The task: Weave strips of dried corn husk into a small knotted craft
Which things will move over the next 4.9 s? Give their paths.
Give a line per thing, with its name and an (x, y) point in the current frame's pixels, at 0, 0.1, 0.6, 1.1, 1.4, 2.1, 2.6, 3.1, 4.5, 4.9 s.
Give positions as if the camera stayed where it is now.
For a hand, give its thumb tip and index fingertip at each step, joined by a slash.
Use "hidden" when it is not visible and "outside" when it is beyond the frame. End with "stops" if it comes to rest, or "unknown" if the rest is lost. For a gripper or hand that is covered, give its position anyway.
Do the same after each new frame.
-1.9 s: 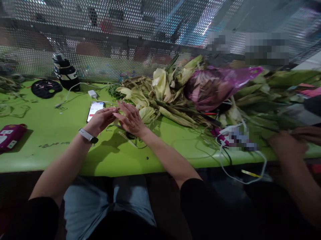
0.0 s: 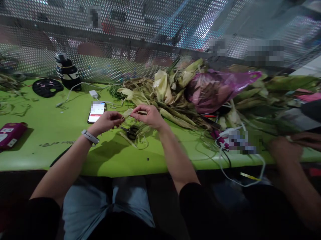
woven corn husk strips: (127, 115) (127, 119) (129, 122) (126, 119) (127, 119) (128, 117) (126, 117) (125, 118) (126, 115) (126, 116)
left hand: (126, 122)/(124, 122) (129, 127)/(127, 126) (129, 129)/(131, 127) (127, 124)/(129, 125) (126, 123)/(126, 124) (128, 123)/(128, 123) (128, 122)/(128, 122) (126, 123)/(127, 119) (126, 119)/(127, 113) (126, 121)/(128, 112)
right hand: (131, 117)/(132, 116) (128, 117)/(129, 115) (124, 115)/(126, 112) (124, 118)/(127, 119) (132, 106)/(131, 117) (130, 111)/(132, 106) (127, 116)/(124, 114) (128, 117)/(125, 116) (132, 117)/(126, 116) (133, 116)/(127, 115)

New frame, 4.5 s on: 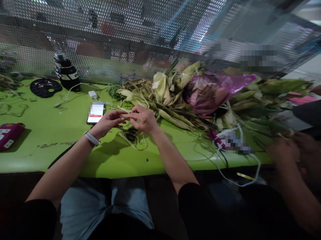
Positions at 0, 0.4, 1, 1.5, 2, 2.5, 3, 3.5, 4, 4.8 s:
woven corn husk strips: (126, 116) (125, 117) (126, 117) (128, 112) (128, 113) (128, 113) (125, 113) (126, 114) (130, 110) (122, 113)
left hand: (125, 120)/(126, 114) (125, 121)/(128, 112) (126, 120)/(127, 112) (122, 116)/(122, 106) (121, 115)/(121, 104) (120, 114)/(119, 102) (121, 115)/(120, 102) (123, 117)/(124, 105) (125, 120)/(126, 106) (124, 112)/(124, 115)
right hand: (131, 118)/(126, 117) (132, 117)/(126, 116) (131, 117)/(125, 116) (134, 113)/(132, 114) (132, 113)/(130, 114) (132, 112)/(132, 114) (127, 115)/(124, 111) (126, 114)/(125, 112) (134, 107)/(135, 104) (124, 114)/(124, 113)

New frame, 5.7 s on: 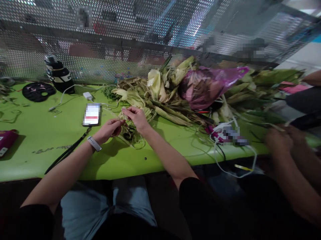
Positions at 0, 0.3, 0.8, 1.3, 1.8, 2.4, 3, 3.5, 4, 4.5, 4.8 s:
woven corn husk strips: (123, 117) (122, 114) (119, 114) (122, 114) (124, 124) (124, 118) (124, 116) (123, 115) (124, 116) (119, 117) (119, 117)
left hand: (126, 120)/(126, 127) (122, 118)/(122, 123) (119, 115)/(117, 120) (120, 118)/(120, 121) (128, 129)/(127, 133) (127, 124)/(125, 127) (124, 121)/(124, 123) (120, 116)/(119, 121) (121, 117)/(123, 120) (118, 115)/(117, 118) (117, 114)/(116, 119)
right hand: (122, 110)/(126, 115) (123, 107)/(124, 114) (123, 114)/(123, 110) (130, 105)/(132, 105) (120, 117)/(117, 120) (120, 113)/(122, 114) (125, 109)/(127, 117) (126, 115)/(127, 118) (128, 108)/(130, 110) (120, 120)/(122, 121) (121, 119)/(122, 119)

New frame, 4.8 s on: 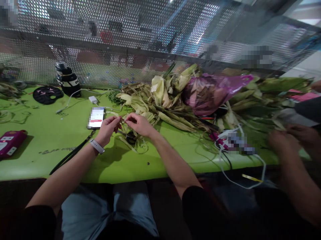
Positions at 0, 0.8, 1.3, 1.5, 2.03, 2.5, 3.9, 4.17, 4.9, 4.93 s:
left hand: (122, 118)/(120, 123) (122, 117)/(121, 119) (120, 116)/(120, 117) (121, 116)/(121, 117) (126, 121)/(125, 124) (127, 121)/(124, 125) (131, 131)/(128, 133) (134, 134)/(132, 137) (119, 115)/(122, 115) (119, 115)/(122, 115)
right hand: (125, 122)/(126, 123) (123, 119)/(125, 120) (131, 110)/(128, 109) (131, 111)/(127, 110) (129, 112)/(125, 111) (129, 111)/(130, 108) (122, 118)/(122, 120) (121, 120)/(121, 122) (120, 124)/(122, 125) (120, 125)/(121, 125)

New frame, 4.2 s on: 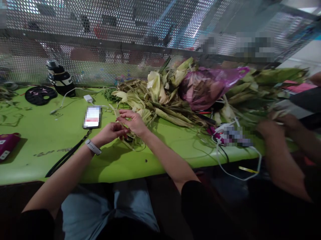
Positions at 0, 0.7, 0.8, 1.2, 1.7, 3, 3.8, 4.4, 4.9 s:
woven corn husk strips: (122, 123) (114, 116) (114, 116) (115, 119) (120, 119) (116, 121) (121, 119) (122, 123) (121, 119)
left hand: (131, 133)/(128, 136) (114, 114)/(117, 114) (114, 114)/(117, 114) (116, 115)/(118, 115) (120, 120)/(122, 124) (114, 114)/(116, 117) (122, 123)/(120, 128) (128, 131)/(125, 135) (119, 119)/(120, 123)
right hand: (117, 119)/(117, 121) (116, 123)/(118, 124) (116, 124)/(117, 124) (114, 130)/(115, 132) (126, 119)/(119, 111) (117, 128)/(121, 128) (123, 115)/(122, 117) (117, 116)/(117, 120) (122, 123)/(125, 125)

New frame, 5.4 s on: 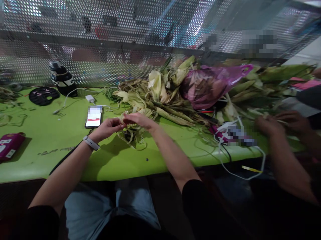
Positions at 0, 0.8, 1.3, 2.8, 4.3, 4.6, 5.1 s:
woven corn husk strips: (122, 120) (120, 119) (122, 118) (125, 116) (116, 119) (116, 119) (119, 119)
left hand: (126, 127)/(124, 129) (118, 116)/(119, 120) (121, 121)/(121, 124) (122, 118)/(126, 120) (116, 114)/(115, 113) (118, 117)/(114, 115) (120, 120)/(120, 119)

